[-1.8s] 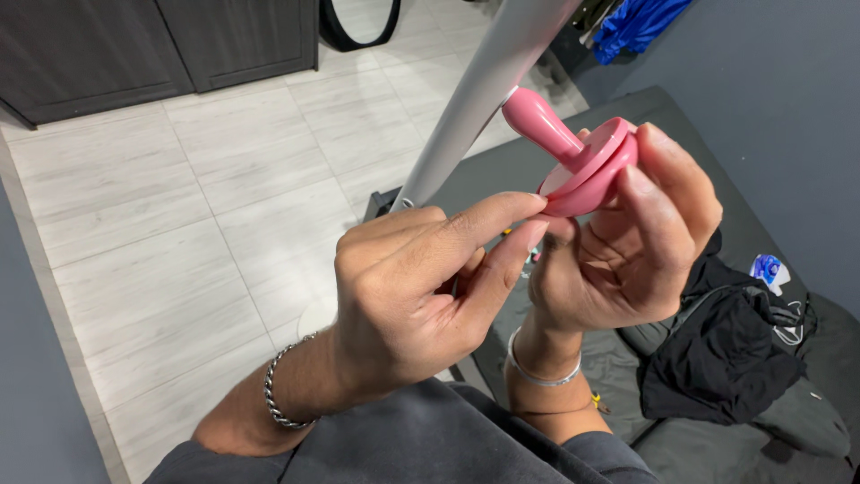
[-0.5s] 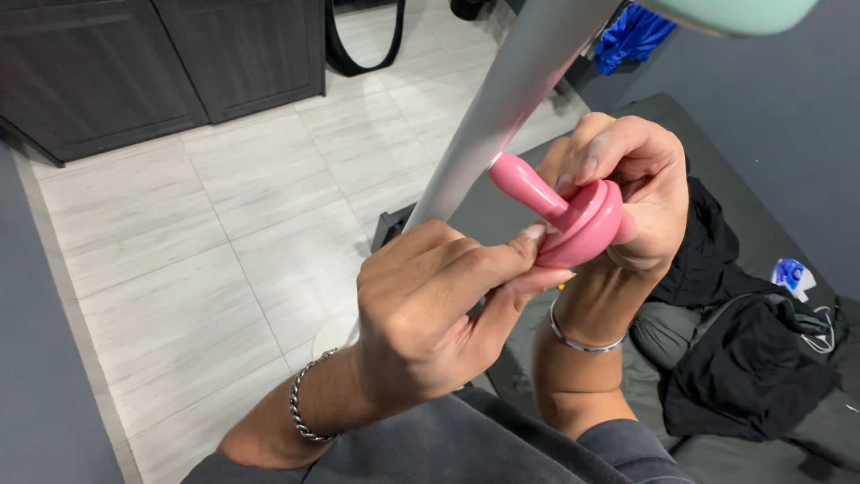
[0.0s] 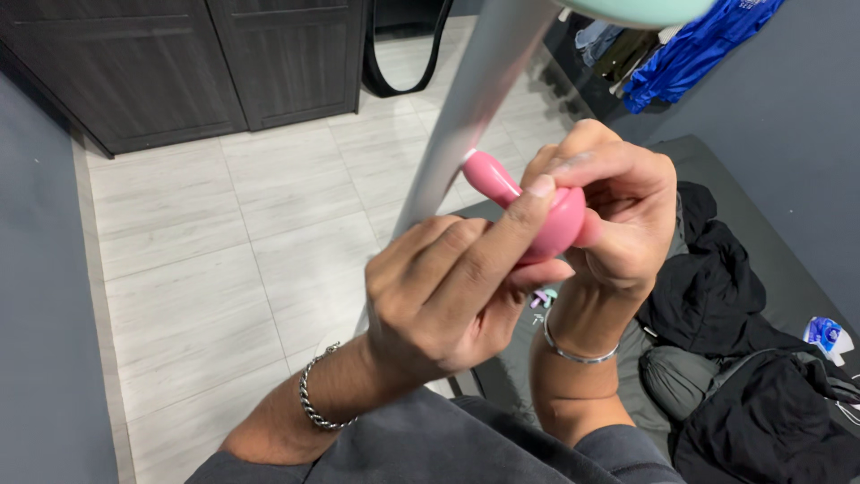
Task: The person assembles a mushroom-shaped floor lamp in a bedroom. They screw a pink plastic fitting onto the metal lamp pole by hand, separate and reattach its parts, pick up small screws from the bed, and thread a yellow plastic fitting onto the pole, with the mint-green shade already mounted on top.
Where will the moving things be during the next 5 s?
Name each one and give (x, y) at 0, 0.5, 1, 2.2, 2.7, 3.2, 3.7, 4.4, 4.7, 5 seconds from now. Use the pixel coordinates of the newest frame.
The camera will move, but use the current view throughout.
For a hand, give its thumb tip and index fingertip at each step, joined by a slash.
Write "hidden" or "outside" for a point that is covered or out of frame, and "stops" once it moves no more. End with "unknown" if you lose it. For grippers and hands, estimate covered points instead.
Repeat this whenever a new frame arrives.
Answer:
pink mushroom cap: (555, 226) (497, 186) (502, 187) (599, 330) (634, 419) (542, 418) (546, 417) (526, 390) (533, 387) (540, 369)
left hand: (567, 256)/(532, 184) (508, 211)/(472, 165) (510, 236)/(468, 176) (493, 303)/(472, 226) (475, 327)/(516, 288) (378, 369)/(461, 314) (372, 360)/(405, 290) (438, 230)/(472, 263) (503, 309)/(553, 310) (511, 326)/(560, 334)
right hand: (570, 225)/(552, 171) (529, 186)/(506, 148) (542, 195)/(516, 144) (543, 344)/(603, 264) (555, 415)/(644, 349) (510, 474)/(600, 411) outside (464, 473)/(594, 432) (475, 483)/(581, 433) (492, 467)/(576, 426)

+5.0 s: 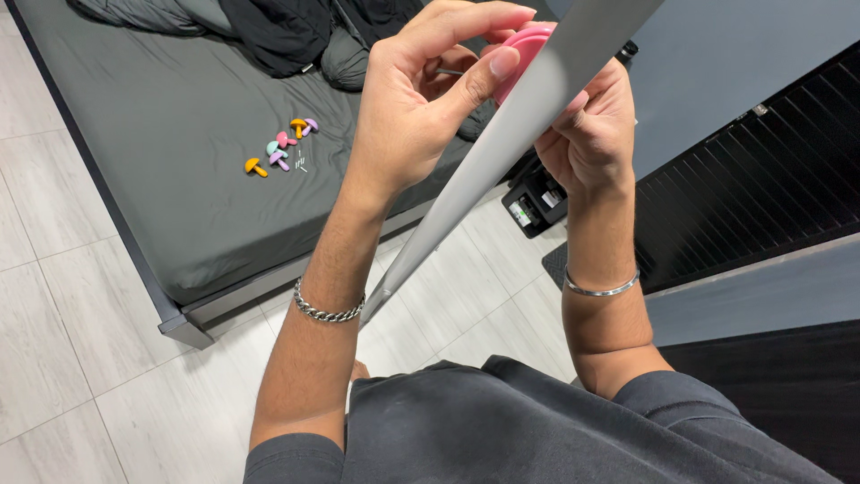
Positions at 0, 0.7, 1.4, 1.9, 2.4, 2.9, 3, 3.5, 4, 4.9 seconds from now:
pink mushroom cap: (527, 56) (502, 55) (480, 64) (446, 95) (125, 126) hidden hidden hidden hidden hidden
yellow mushroom stem fitting: (261, 171) (261, 171) (261, 171) (261, 171) (261, 171) (261, 171) (261, 171) (261, 171) (251, 172) (355, 143)
yellow mushroom cap: (251, 164) (251, 164) (251, 164) (251, 164) (251, 164) (251, 164) (251, 164) (251, 164) (242, 165) (355, 139)
left hand: (507, 65)/(514, 31) (488, 55)/(505, 32) (463, 77)/(473, 48) (381, 97)/(366, 42) (387, 314)/(391, 322) (424, 243)/(421, 248) (412, 228)/(409, 228) (315, 178)/(309, 178) (254, 171)/(240, 177) (364, 154)/(356, 150)
right hand: (577, 99)/(537, 55) (523, 101)/(536, 38) (489, 111)/(514, 71) (472, 125)/(504, 55) (428, 256)/(410, 229) (447, 242)/(435, 238) (441, 229)/(429, 227) (383, 167)/(376, 168) (374, 159)/(367, 161) (359, 151)/(345, 154)

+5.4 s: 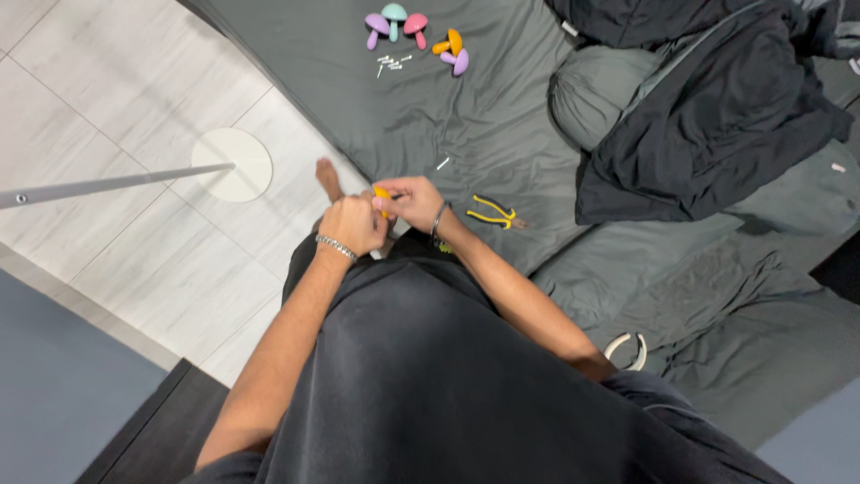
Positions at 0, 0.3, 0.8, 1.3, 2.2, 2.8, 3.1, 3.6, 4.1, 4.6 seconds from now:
yellow mushroom stem fitting: (375, 203) (379, 208) (380, 188) (351, 198) (296, 222) (166, 287) (159, 317) (320, 269) (357, 174) (326, 169)
yellow mushroom cap: (384, 200) (387, 206) (390, 186) (405, 188) (402, 128) stops
left hand: (380, 212)/(369, 209) (382, 219)/(373, 218) (387, 208)/(376, 194) (375, 211)/(345, 213) (306, 237)/(304, 231) (153, 303)/(138, 285) (154, 327)/(125, 307) (318, 272)/(318, 249) (355, 184)/(352, 157) (330, 182)/(320, 154)
right hand: (378, 199)/(374, 188) (382, 205)/(375, 195) (388, 182)/(383, 176) (398, 190)/(398, 177) (319, 172)/(302, 150) (184, 278)/(169, 260) (175, 304)/(172, 284) (377, 228)/(376, 221) (415, 123)/(415, 115) (377, 60)/(369, 56)

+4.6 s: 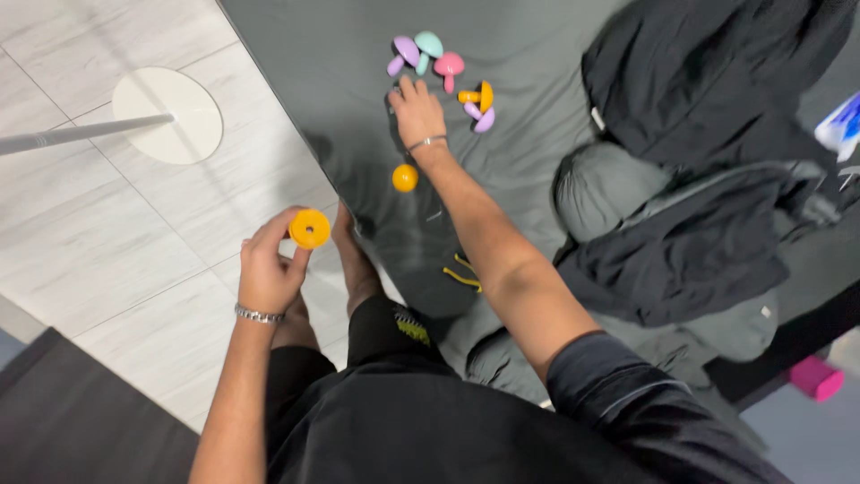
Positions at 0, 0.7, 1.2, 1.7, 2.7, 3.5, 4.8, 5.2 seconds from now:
yellow mushroom stem fitting: (309, 229) (335, 261) (342, 293) (356, 264) (336, 311) (12, 474) outside hidden
small silver screw: hidden (328, 291) (344, 275) (356, 262) (336, 311) (13, 472) hidden hidden
short metal driver bit: (434, 215) (434, 215) (434, 215) (434, 215) (421, 232) (137, 354) hidden hidden
left hand: (309, 240)/(304, 207) (324, 270)/(322, 244) (337, 288)/(336, 262) (341, 273)/(344, 250) (326, 322)/(327, 304) (20, 478)/outside outside unknown
right hand: (393, 96)/(385, 88) (351, 296)/(333, 289) (356, 314)/(333, 308) (423, 199)/(418, 192) (422, 224)/(420, 221) (171, 340)/(153, 330) unknown

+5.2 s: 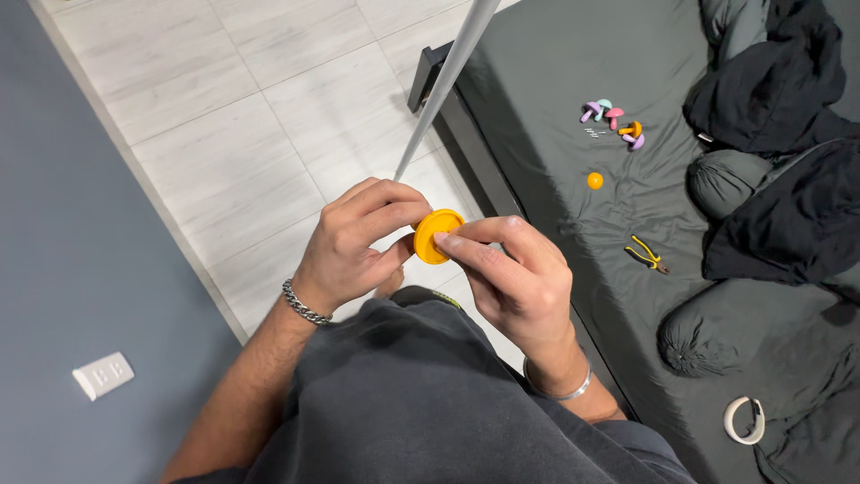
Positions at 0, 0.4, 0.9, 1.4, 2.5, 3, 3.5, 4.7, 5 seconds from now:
yellow mushroom stem fitting: (437, 237) (450, 162) (356, 120) (308, 165) (412, 104) (426, 114) (413, 76) (412, 70) (402, 59)
small silver screw: hidden hidden hidden hidden hidden (439, 67) (437, 29) (437, 28) (431, 15)
left hand: (412, 238)/(423, 214) (431, 171)/(440, 137) (348, 126)/(367, 97) (318, 171)/(330, 141) (383, 80)/(420, 49) outside (402, 26)/(462, 26) (391, 27)/(444, 23) (391, 25)/(432, 34)
right hand: (454, 246)/(444, 233) (484, 175)/(459, 139) (349, 139)/(349, 104) (296, 168)/(300, 165) (383, 109)/(422, 115) (369, 116)/(399, 147) (363, 92)/(386, 125) (384, 101)/(403, 116) (366, 74)/(390, 78)

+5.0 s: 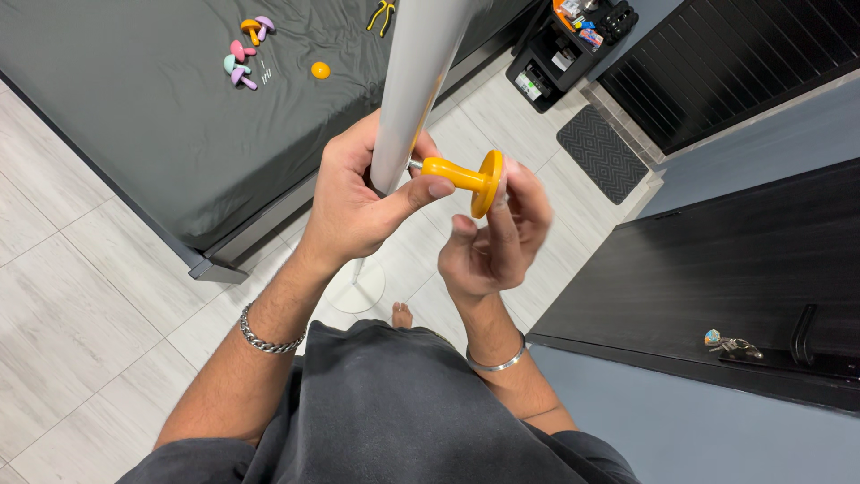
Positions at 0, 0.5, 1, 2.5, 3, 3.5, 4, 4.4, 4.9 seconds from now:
yellow mushroom stem fitting: (465, 179) (466, 178) (463, 194) (458, 201) (451, 198) (460, 203) (462, 201) (456, 205) (450, 203)
small silver screw: (415, 164) (419, 172) (418, 184) (410, 185) (403, 183) (411, 187) (412, 189) (407, 192) (402, 189)
left hand: (449, 189)/(431, 161) (460, 206)/(425, 179) (464, 219)/(465, 179) (457, 222)/(462, 193) (453, 218)/(450, 190) (461, 223)/(458, 195) (464, 225)/(466, 193) (460, 226)/(462, 198) (454, 225)/(455, 194)
right hand: (460, 213)/(493, 181) (466, 210)/(503, 177) (495, 213)/(504, 198) (480, 207)/(496, 202) (491, 219)/(487, 217) (490, 223)/(499, 212) (497, 197)/(508, 185) (478, 211)/(499, 205) (494, 214)/(491, 215)

